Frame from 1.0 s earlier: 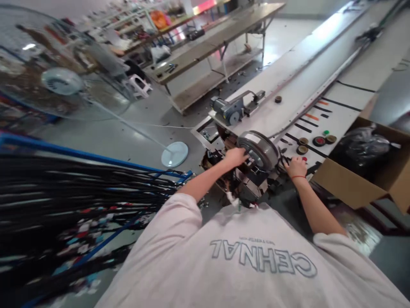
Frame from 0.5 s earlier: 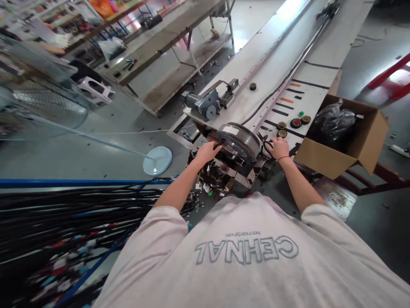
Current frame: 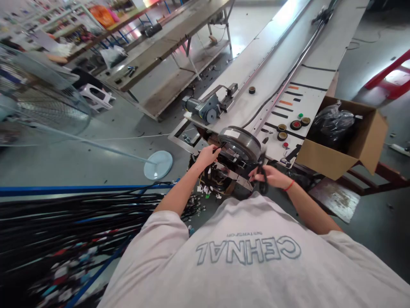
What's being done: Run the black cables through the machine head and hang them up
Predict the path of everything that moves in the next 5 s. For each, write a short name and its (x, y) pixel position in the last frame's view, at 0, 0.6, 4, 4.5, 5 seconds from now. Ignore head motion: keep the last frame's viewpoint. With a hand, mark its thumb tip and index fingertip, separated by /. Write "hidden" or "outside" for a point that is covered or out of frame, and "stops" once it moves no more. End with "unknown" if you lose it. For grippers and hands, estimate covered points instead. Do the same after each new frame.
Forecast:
black scissors: (261, 175) (272, 154) hidden (269, 150) (269, 150)
black cable bundle with connectors: (261, 110) (258, 110) (229, 164) (233, 160) (176, 207)
left hand: (220, 150)/(218, 151) (219, 152)/(217, 161) (225, 175)/(228, 181) (225, 169)/(231, 178) (174, 233)/(200, 231)
right hand: (255, 173)/(253, 175) (267, 158)/(270, 165) (226, 120)/(227, 127) (261, 95)/(269, 96) (216, 148)/(208, 149)

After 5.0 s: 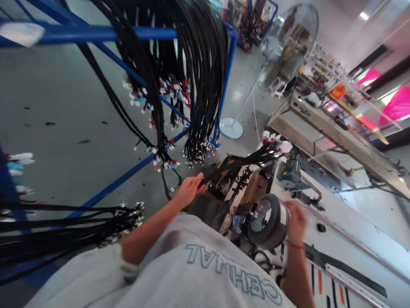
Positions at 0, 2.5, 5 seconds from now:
black cable bundle with connectors: hidden (225, 210) (250, 209)
right hand: (268, 201)/(264, 191) (230, 269)/(230, 285) (259, 216)/(262, 217)

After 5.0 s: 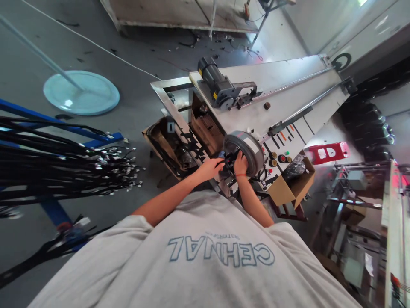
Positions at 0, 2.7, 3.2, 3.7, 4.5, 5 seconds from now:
black cable bundle with connectors: (225, 160) hidden hidden (217, 163) (203, 174) (198, 174)
right hand: (235, 156)/(237, 151) (272, 125)/(275, 132) (270, 125)/(268, 131) (282, 155)/(284, 154) (278, 152)/(284, 154) (256, 170)/(259, 164)

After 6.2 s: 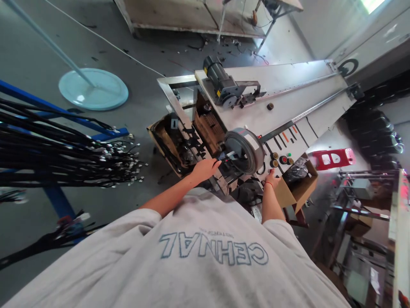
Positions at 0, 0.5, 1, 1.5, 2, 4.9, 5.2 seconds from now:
black cable bundle with connectors: (219, 160) (218, 164) (215, 164) (215, 165) (215, 167) (214, 171) (214, 171)
left hand: (220, 163)/(215, 166) (219, 167)/(215, 167) (216, 168)/(212, 169) (217, 168)/(213, 171) (217, 171)/(214, 173) unknown

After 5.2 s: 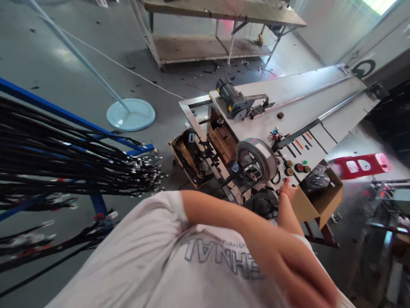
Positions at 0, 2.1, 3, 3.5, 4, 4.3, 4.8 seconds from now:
black scissors: (276, 176) (276, 176) (276, 176) (277, 177) (277, 177) (278, 177) (248, 173)
black cable bundle with connectors: (227, 181) (216, 181) (226, 178) (237, 167) (249, 168) (281, 143) (281, 143)

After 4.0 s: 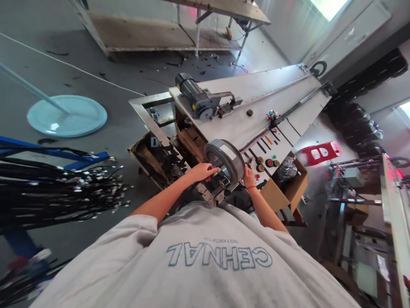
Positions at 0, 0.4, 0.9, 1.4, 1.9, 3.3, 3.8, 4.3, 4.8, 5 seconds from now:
black scissors: (249, 173) (250, 174) (215, 175) (251, 179) (248, 177) stops
black cable bundle with connectors: (217, 170) (245, 142) (245, 142) (245, 142) (255, 145) (218, 173) (217, 175) (207, 162) stops
left hand: (222, 170)/(215, 175) (212, 157)/(206, 153) (209, 154)/(201, 144) (214, 168)/(218, 164) (226, 169)/(223, 175) (214, 176)/(212, 181) (206, 183)/(202, 193) (204, 167)/(202, 174) stops
right hand: (242, 164)/(240, 163) (244, 180)/(246, 177) (216, 169)/(211, 185) (249, 183)/(251, 188) (270, 160)/(271, 159) (263, 158)/(270, 158) (264, 157)/(270, 158) (208, 179)/(210, 167) (214, 171)/(213, 171) (215, 171)/(214, 169)

